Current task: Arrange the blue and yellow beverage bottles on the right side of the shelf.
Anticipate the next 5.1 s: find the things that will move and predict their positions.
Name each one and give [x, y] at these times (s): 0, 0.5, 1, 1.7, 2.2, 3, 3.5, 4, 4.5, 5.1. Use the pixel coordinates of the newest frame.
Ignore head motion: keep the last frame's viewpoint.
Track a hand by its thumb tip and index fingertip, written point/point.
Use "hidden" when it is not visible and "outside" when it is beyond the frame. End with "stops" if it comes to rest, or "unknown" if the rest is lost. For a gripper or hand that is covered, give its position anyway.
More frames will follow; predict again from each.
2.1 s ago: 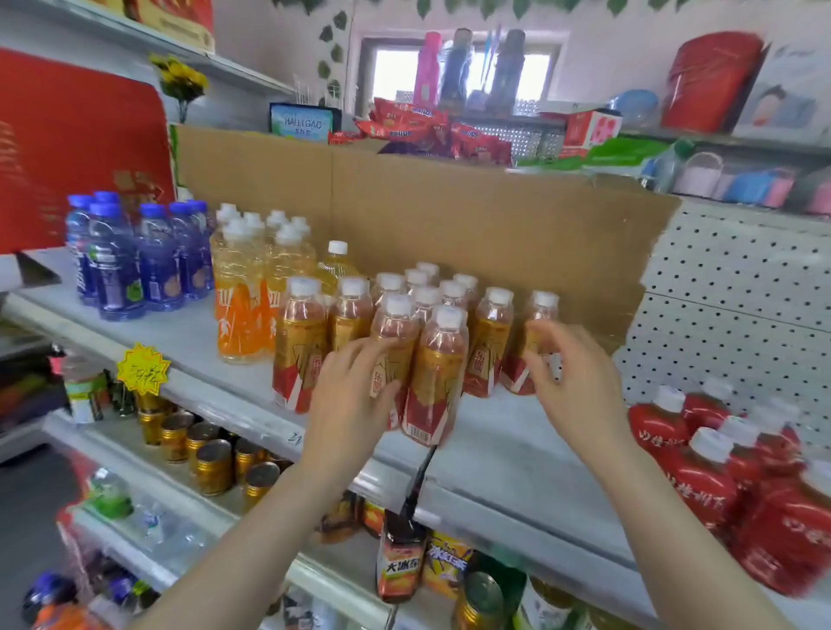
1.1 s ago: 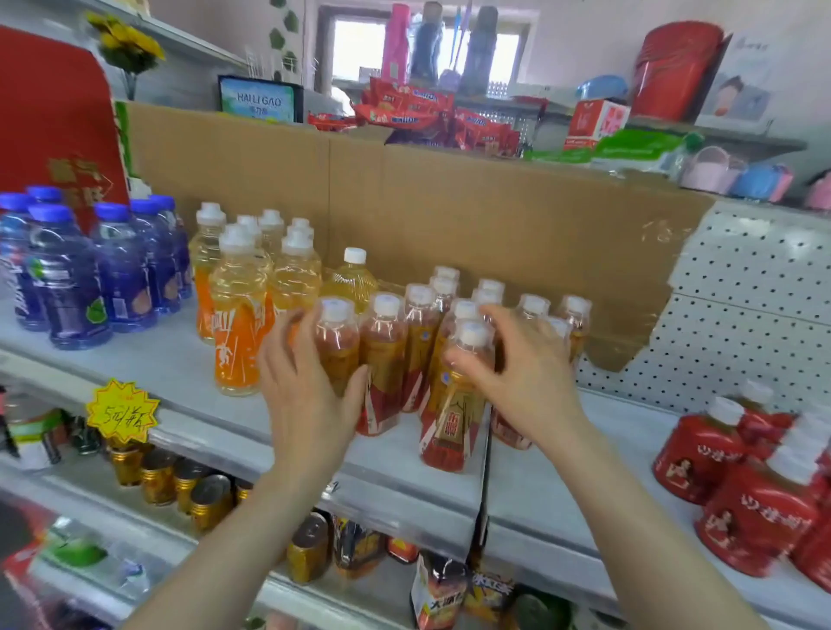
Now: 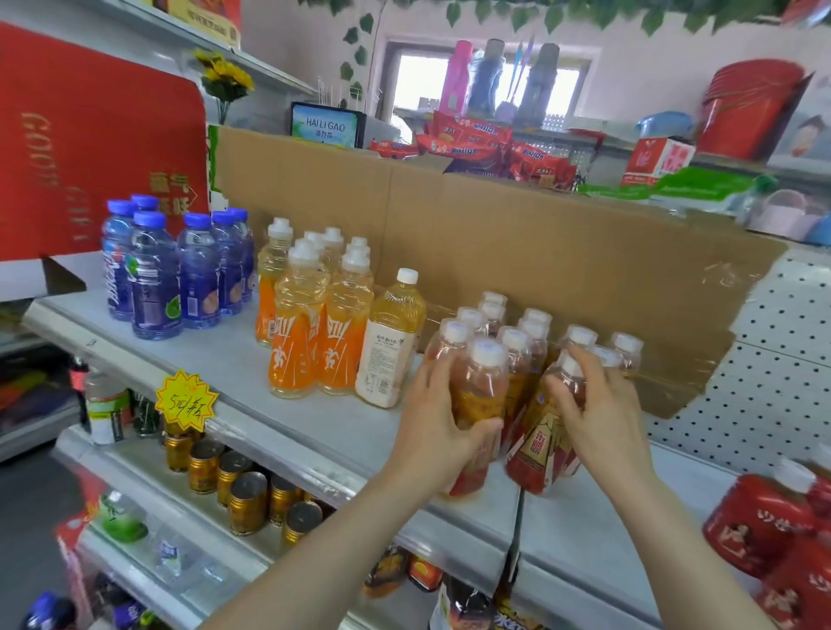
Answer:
large tea bottle with white label: [390, 340] [390, 340] [390, 340] [387, 340] [346, 348] [428, 532] outside hidden hidden outside
left hand: [505, 419]/[468, 348] [406, 385]/[395, 332] [298, 348]/[285, 299] [302, 337]/[300, 300] [304, 338]/[301, 300] [342, 427]/[365, 378] outside outside outside outside
right hand: [551, 378]/[569, 349] [542, 323]/[555, 302] [334, 276]/[358, 242] [384, 292]/[410, 295] [311, 332]/[384, 299] [394, 498]/[484, 463] unknown

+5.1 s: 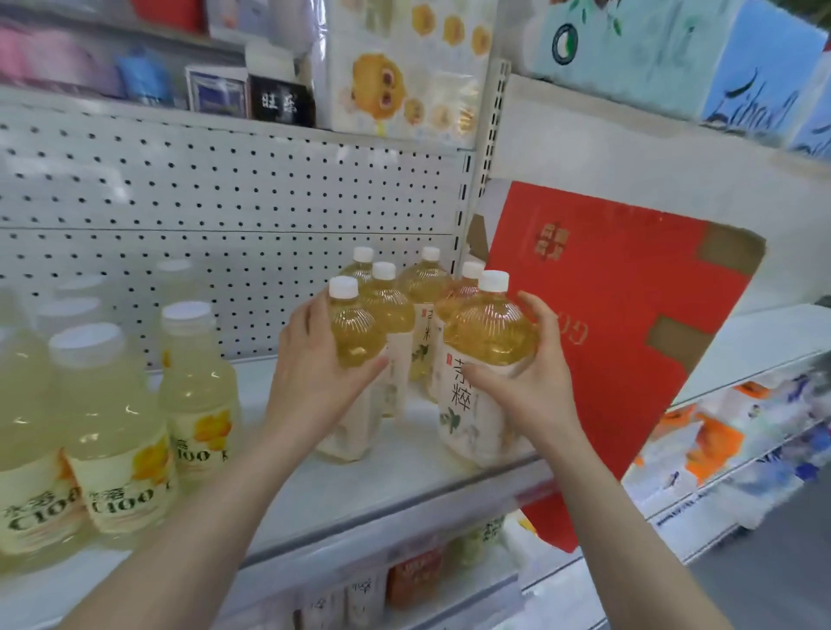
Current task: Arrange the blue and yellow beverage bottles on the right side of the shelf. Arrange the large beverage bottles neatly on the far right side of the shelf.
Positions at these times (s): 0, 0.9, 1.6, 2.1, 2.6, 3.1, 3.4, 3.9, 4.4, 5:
large tea bottle with white label: [484, 370] [448, 357] [448, 357] [448, 357] [448, 357] [448, 357] [448, 357] [459, 362] [472, 364] [454, 358]
large tea bottle with white label: [348, 370] [361, 388] [405, 395] [403, 403] [403, 403] [403, 403] [403, 403] [401, 393] [396, 364] [394, 369]
large tea bottle with white label: [454, 325] [469, 334] [485, 341] [486, 339] [486, 339] [465, 322] [441, 312] [436, 303] stops
large tea bottle with white label: [387, 338] [387, 338] [387, 338] [387, 338] [383, 311] [380, 311] [379, 312] [372, 309] stops
large tea bottle with white label: [425, 305] [425, 305] [425, 305] [425, 305] [419, 285] [420, 278] stops
left hand: [388, 353]/[331, 285] [407, 389]/[347, 304] [454, 405]/[390, 320] [393, 252]/[365, 230] [398, 280]/[378, 269] [391, 276]/[373, 265] [386, 280]/[370, 264] [444, 341]/[426, 309] [422, 310]/[405, 287] [428, 326]/[399, 284]
right hand: [469, 369]/[513, 294] [447, 320]/[476, 287] [479, 316]/[494, 295] [436, 244]/[440, 227] [419, 245]/[422, 250] [444, 277]/[453, 277] [420, 273]/[423, 259] [456, 293]/[443, 275] [474, 297]/[462, 277] [461, 290]/[449, 272]

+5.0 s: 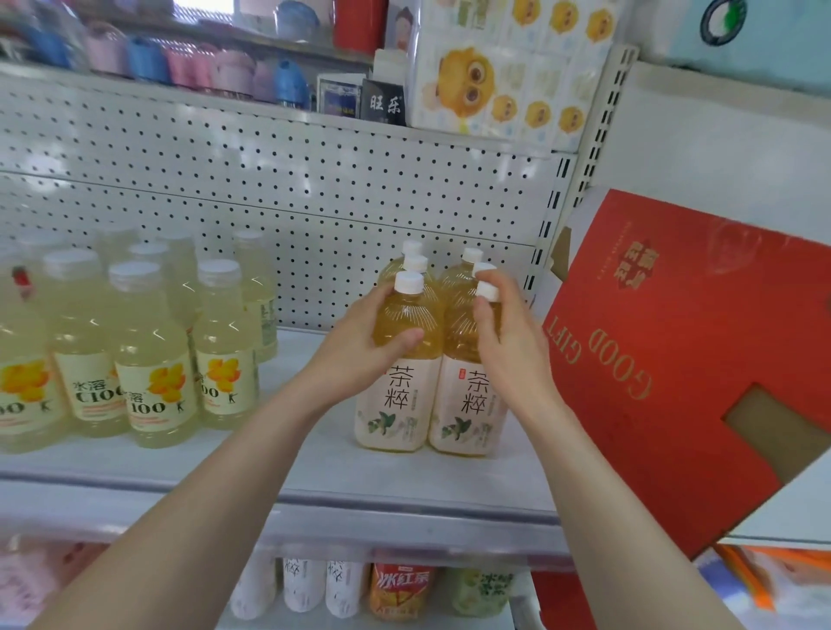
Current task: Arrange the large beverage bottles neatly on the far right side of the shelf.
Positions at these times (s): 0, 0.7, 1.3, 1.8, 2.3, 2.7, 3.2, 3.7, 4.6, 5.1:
large tea bottle with white label: [470, 373] [495, 364] stops
pale yellow C100 bottle: [226, 346] [226, 346] [230, 370] [230, 380] stops
pale yellow C100 bottle: [19, 361] [19, 361] [19, 361] [19, 361] [6, 349] [12, 348] [64, 328] [148, 304] [149, 294] [149, 294]
pale yellow C100 bottle: hidden hidden hidden hidden hidden [170, 292] [215, 311] [229, 313] stops
pale yellow C100 bottle: hidden hidden hidden hidden hidden [58, 286] [58, 286] [58, 286] [37, 296] [31, 285]
pale yellow C100 bottle: hidden hidden hidden hidden hidden [150, 265] [150, 265] [150, 265] [150, 265] [209, 275]
pale yellow C100 bottle: hidden hidden hidden hidden hidden hidden [214, 261] [214, 261] [214, 261] [233, 257]
left hand: [427, 326]/[414, 279] [120, 276]/[120, 228] [143, 289]/[162, 259] [20, 255]/[20, 196] outside [4, 286]/[11, 240] [69, 274]/[74, 236] [122, 278]/[149, 238] [71, 223]/[109, 231] [149, 234]/[167, 216]
right hand: [482, 298]/[476, 276] [241, 260]/[245, 226] [171, 305]/[176, 281] [87, 241]/[127, 214] [13, 269]/[75, 259] [147, 250]/[166, 243] [184, 264]/[204, 252] [194, 246]/[216, 250] [175, 235]/[165, 213] [197, 261]/[200, 250]

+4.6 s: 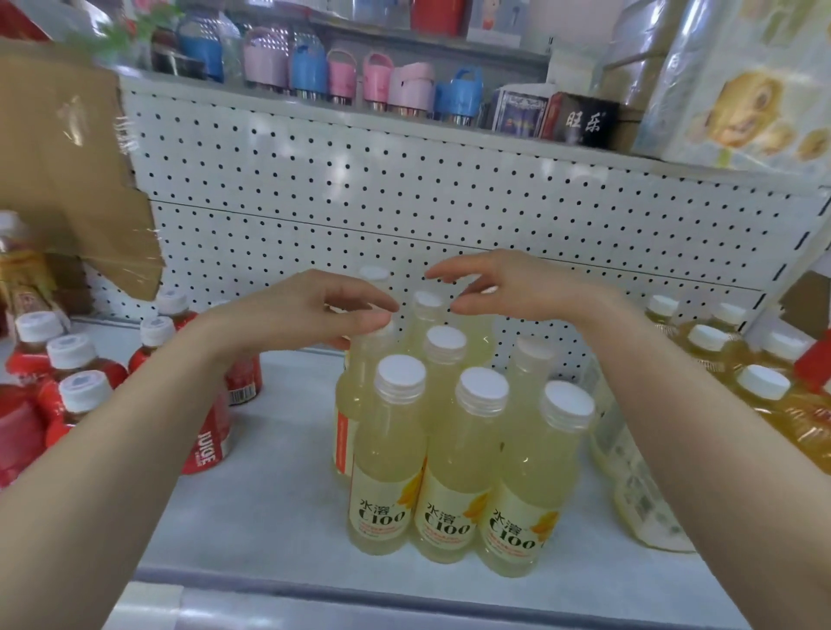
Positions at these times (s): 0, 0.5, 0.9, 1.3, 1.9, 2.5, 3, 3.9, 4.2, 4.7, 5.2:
pale yellow C100 bottle: [532, 483] [532, 483] [532, 483] [532, 483] [532, 483] [523, 482] [501, 481] [505, 468] [507, 460] [501, 453] [498, 459]
pale yellow C100 bottle: [458, 468] [458, 468] [458, 468] [458, 468] [458, 468] [458, 468] [458, 468] [434, 468] [437, 451] [435, 446] [423, 457]
pale yellow C100 bottle: [387, 455] [387, 455] [387, 455] [387, 455] [387, 455] [385, 458] [359, 463] [358, 453] [368, 439] stops
pale yellow C100 bottle: [519, 403] [519, 403] [519, 403] [519, 403] [519, 403] [519, 403] [516, 403] [509, 404] [509, 392] [501, 383] [501, 399]
pale yellow C100 bottle: [361, 403] [361, 393] [361, 393] [361, 393] [361, 393] [361, 393] [361, 393] [345, 384] [356, 371] [360, 370] hidden
pale yellow C100 bottle: [370, 312] [383, 323] [406, 341] [380, 336] [376, 332] [376, 332] [376, 332] [366, 329] [373, 323] [376, 321] hidden
pale yellow C100 bottle: [421, 338] [472, 348] [476, 352] [476, 352] [448, 342] [431, 355] [431, 355] [414, 351] [422, 343] [425, 341] hidden
pale yellow C100 bottle: [478, 331] [479, 320] [479, 311] [518, 351] [523, 360] [530, 372] [530, 372] [517, 365] [520, 357] [522, 353] hidden
left hand: [395, 317]/[401, 312] [390, 295]/[404, 273] [412, 318]/[430, 289] [379, 310]/[398, 286] [362, 286]/[383, 274] [421, 441]/[403, 384] [385, 442]/[374, 388] [421, 536]/[335, 398] [421, 535]/[344, 404] [384, 499]/[354, 416] [377, 489]/[356, 423]
right hand: [450, 308]/[424, 277] [469, 335]/[456, 317] [474, 298]/[466, 290] [509, 323]/[513, 320] [442, 320]/[432, 301] [529, 381]/[534, 367] [499, 384]/[501, 382] [471, 475]/[588, 445] [474, 468]/[521, 438] [472, 466]/[510, 430] [477, 439]/[551, 387]

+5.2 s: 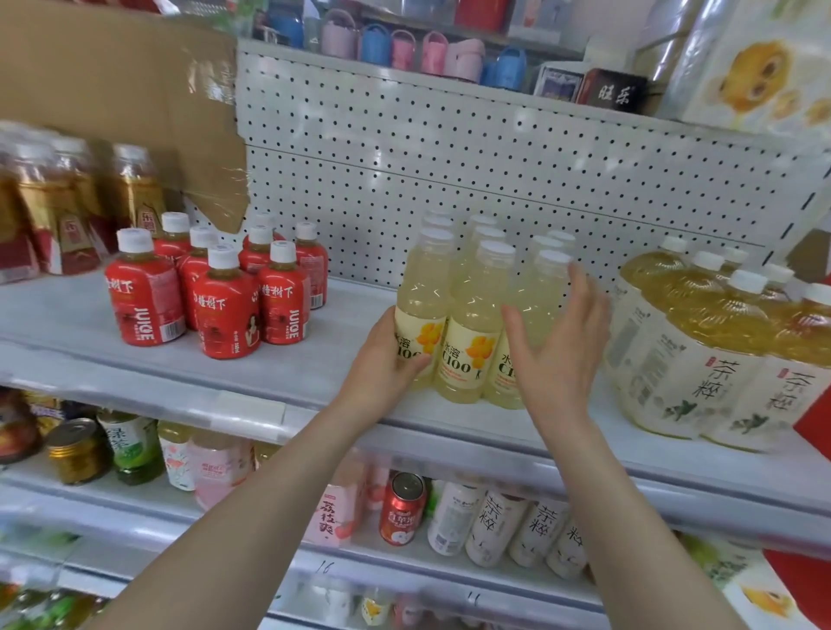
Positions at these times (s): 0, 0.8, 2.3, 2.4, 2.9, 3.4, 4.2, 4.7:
small red juice bottle: [284, 295] [284, 295] [279, 310] [267, 317] [255, 319] stops
small red juice bottle: [200, 270] [200, 270] [200, 270] [200, 270] [200, 270] [202, 266] [231, 268] [231, 268]
small red juice bottle: [257, 262] [257, 262] [257, 262] [257, 262] [257, 262] [265, 264] [277, 266] [270, 271]
small red juice bottle: [308, 265] [308, 265] [308, 265] [308, 265] [308, 265] hidden hidden [285, 241]
left hand: [428, 355]/[414, 306] [331, 319]/[332, 268] [128, 252]/[152, 228] [128, 253]/[151, 229] [129, 250]/[151, 230] [163, 226]/[185, 207] [167, 215]/[188, 205] [195, 197]/[215, 200]
right hand: [512, 304]/[572, 268] [449, 227]/[462, 201] [260, 267]/[259, 255] [252, 276]/[244, 261] [236, 284]/[242, 267] [190, 241]/[197, 236] [268, 234]/[277, 231] [286, 215]/[292, 219]

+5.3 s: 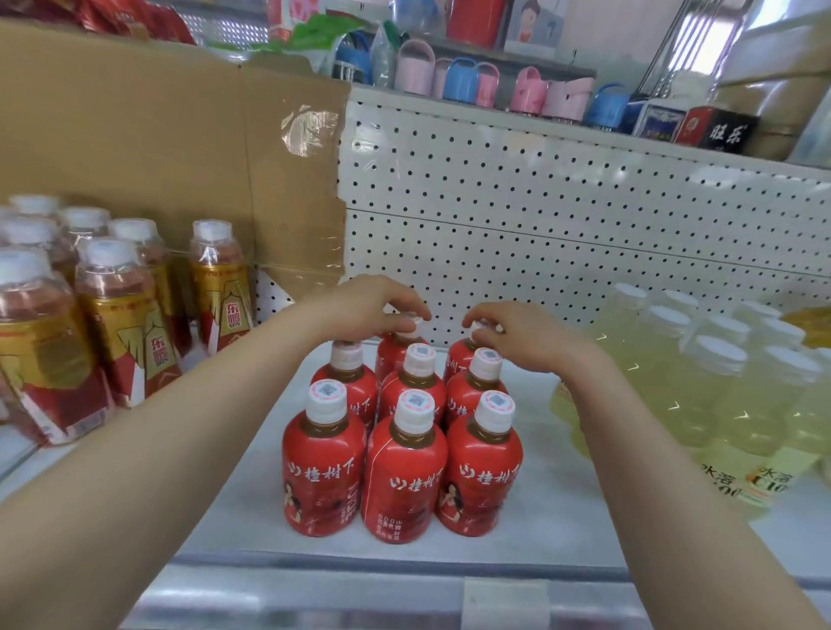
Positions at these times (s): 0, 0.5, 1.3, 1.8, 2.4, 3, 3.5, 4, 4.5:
gold and red energy drink bottle: [127, 325] [127, 325] [127, 325] hidden hidden [117, 360] [86, 399] [48, 407] [48, 401]
gold and red energy drink bottle: [45, 351] [45, 351] [27, 350] outside outside stops
left hand: [413, 323]/[432, 316] [318, 320]/[335, 294] outside outside outside outside outside outside outside
right hand: [476, 328]/[464, 323] [419, 297]/[406, 288] outside/[35, 243] outside outside outside/[86, 272] outside/[32, 298] outside/[26, 262] outside

